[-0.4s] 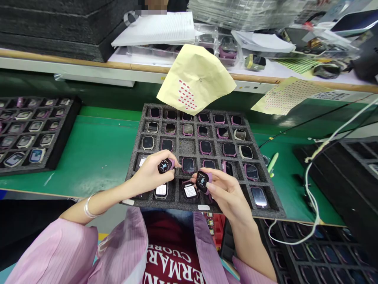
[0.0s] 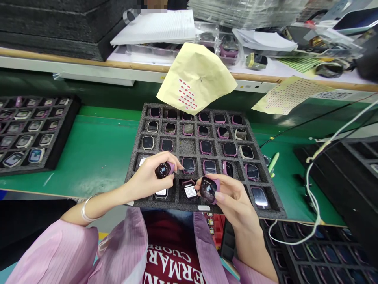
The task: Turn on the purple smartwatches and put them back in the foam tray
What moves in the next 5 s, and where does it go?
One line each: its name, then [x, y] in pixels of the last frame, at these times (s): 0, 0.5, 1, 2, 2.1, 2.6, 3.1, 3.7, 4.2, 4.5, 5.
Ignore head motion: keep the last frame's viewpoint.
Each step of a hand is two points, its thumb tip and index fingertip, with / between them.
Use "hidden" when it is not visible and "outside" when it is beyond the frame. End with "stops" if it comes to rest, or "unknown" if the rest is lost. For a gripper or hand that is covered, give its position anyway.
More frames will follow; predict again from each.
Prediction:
purple smartwatch: [164, 170] [170, 166] [168, 170] [171, 170] [171, 169] [171, 164] [169, 170] hidden hidden hidden [167, 164]
purple smartwatch: [209, 189] [199, 179] [198, 178] [209, 184] [209, 186] [240, 197] [245, 200] stops
purple smartwatch: [188, 165] [188, 165] [188, 165] [188, 165] [188, 165] [188, 165] [188, 165] [192, 167] [197, 158] [199, 158] [197, 165]
purple smartwatch: [259, 196] [259, 196] [259, 196] [259, 196] [259, 196] [259, 196] [259, 196] [268, 200] [283, 180] [320, 191] [235, 174]
left hand: [169, 175]/[174, 172] [175, 176]/[179, 158] [175, 185]/[182, 161] [176, 171]/[181, 159] [177, 170]/[180, 159] [177, 176]/[179, 153] [169, 187]/[175, 166] [195, 171]/[189, 165] [208, 156]/[204, 153] [211, 164]/[209, 152] [203, 172]/[208, 157]
right hand: [212, 190]/[206, 173] [206, 175]/[196, 161] [204, 179]/[197, 160] [215, 180]/[208, 163] [216, 182]/[209, 165] [231, 203]/[235, 180] [249, 201]/[241, 184] [262, 198]/[263, 191] [282, 178]/[269, 175] [307, 184]/[307, 175] [232, 175]/[222, 158]

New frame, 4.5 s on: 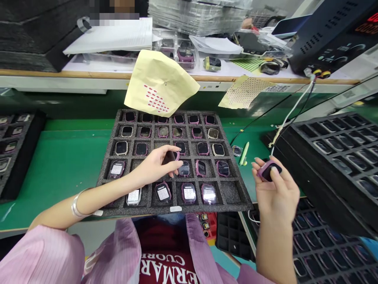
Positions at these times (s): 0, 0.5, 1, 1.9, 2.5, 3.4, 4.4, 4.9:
purple smartwatch: [171, 159] [171, 165] [172, 168] [166, 165] [167, 168] [170, 165] [174, 166] [173, 167]
purple smartwatch: [269, 171] [195, 169] [200, 168] [201, 170] [198, 170] [194, 172] [201, 171] [231, 184]
left hand: [181, 162]/[181, 151] [177, 171]/[180, 156] [177, 174]/[183, 160] [173, 170]/[177, 158] [173, 172]/[177, 163] [174, 166]/[177, 157] [178, 171]/[182, 160] [181, 166]/[180, 161]
right hand: [263, 167]/[263, 159] [200, 170]/[192, 155] [205, 173]/[196, 158] [205, 177]/[198, 160] [199, 176]/[195, 161] [200, 168]/[191, 157] [201, 170]/[196, 156] [226, 191]/[224, 175]

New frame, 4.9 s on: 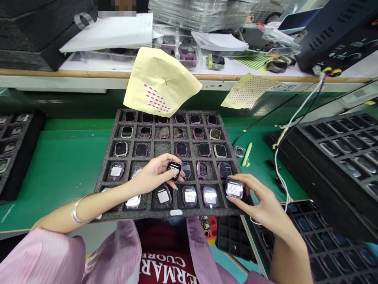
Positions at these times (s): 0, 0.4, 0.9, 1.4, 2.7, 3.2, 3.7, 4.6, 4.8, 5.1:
purple smartwatch: [174, 170] [173, 169] [163, 171] hidden hidden hidden hidden [165, 175] [165, 175] hidden
purple smartwatch: [234, 188] [237, 197] stops
purple smartwatch: [224, 170] [224, 170] [230, 166] [212, 150] [209, 161] [208, 163] [209, 162] [201, 161] [205, 162] [207, 163]
purple smartwatch: [185, 170] [185, 170] [185, 170] [188, 170] [179, 160] [176, 159] [175, 156] [180, 159] [182, 160] [184, 160]
left hand: [182, 170]/[181, 163] [177, 176]/[181, 159] [181, 177]/[174, 169] [193, 171]/[189, 169] [184, 167]/[188, 152] [181, 164]/[187, 148] [181, 162]/[186, 145] [183, 158]/[186, 149] [180, 161]/[187, 149] [181, 165]/[189, 149]
right hand: [229, 194]/[227, 177] [231, 176]/[225, 170] [225, 166]/[224, 166] [217, 150]/[211, 139] [213, 164]/[205, 148] [210, 166]/[203, 150] [211, 165]/[203, 150] [208, 160]/[197, 147] [208, 160]/[198, 146] [207, 166]/[201, 145]

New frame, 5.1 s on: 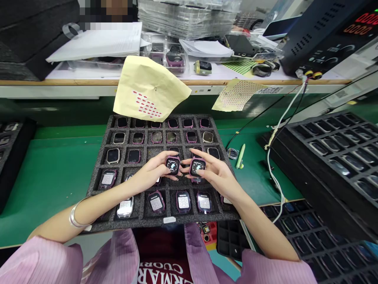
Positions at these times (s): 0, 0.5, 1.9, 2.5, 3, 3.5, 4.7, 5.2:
purple smartwatch: [172, 165] [174, 167] [170, 169] [164, 166] [163, 167] [164, 171] [169, 158] [168, 159]
purple smartwatch: hidden hidden [194, 174] [188, 163] [191, 166] [192, 170] hidden hidden
left hand: [171, 170]/[180, 154] [178, 170]/[183, 155] [178, 179]/[180, 157] [175, 172]/[175, 154] [174, 172]/[174, 158] [170, 177]/[176, 168] [176, 171]/[178, 152] [175, 175]/[177, 156]
right hand: [197, 170]/[191, 149] [195, 176]/[191, 151] [190, 177]/[195, 174] [189, 161]/[185, 150] [194, 171]/[187, 154] [195, 176]/[187, 159] unknown

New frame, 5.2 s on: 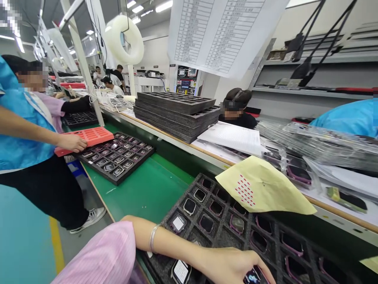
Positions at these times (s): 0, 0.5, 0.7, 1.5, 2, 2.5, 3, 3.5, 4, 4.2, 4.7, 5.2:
purple smartwatch: [254, 277] [255, 279] [254, 283] outside outside outside outside outside outside outside outside [244, 279]
left hand: outside outside/[270, 283] outside/[268, 281] outside outside outside outside outside outside outside outside outside

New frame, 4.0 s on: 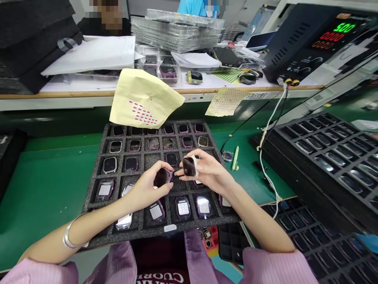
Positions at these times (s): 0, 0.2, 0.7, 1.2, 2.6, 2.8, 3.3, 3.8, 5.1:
purple smartwatch: [163, 177] [163, 180] [162, 177] [159, 174] [160, 174] [163, 169] [166, 169] stops
silver smartwatch: [190, 166] [189, 168] [189, 168] [190, 168] [188, 171] [185, 166] [189, 165] [191, 167] [211, 156]
left hand: [171, 183]/[173, 172] [168, 186]/[170, 178] [167, 183]/[170, 176] [163, 181]/[166, 174] [171, 180]/[169, 171] [170, 172]/[170, 164] [165, 175]/[173, 158] [166, 176]/[174, 161] [174, 172]/[174, 164]
right hand: [195, 167]/[189, 156] [195, 169]/[188, 158] [193, 170]/[188, 159] [194, 169]/[190, 158] [191, 170]/[186, 161] [189, 163]/[182, 155] [192, 163]/[185, 152] [190, 166]/[185, 155] [213, 157]/[209, 145]

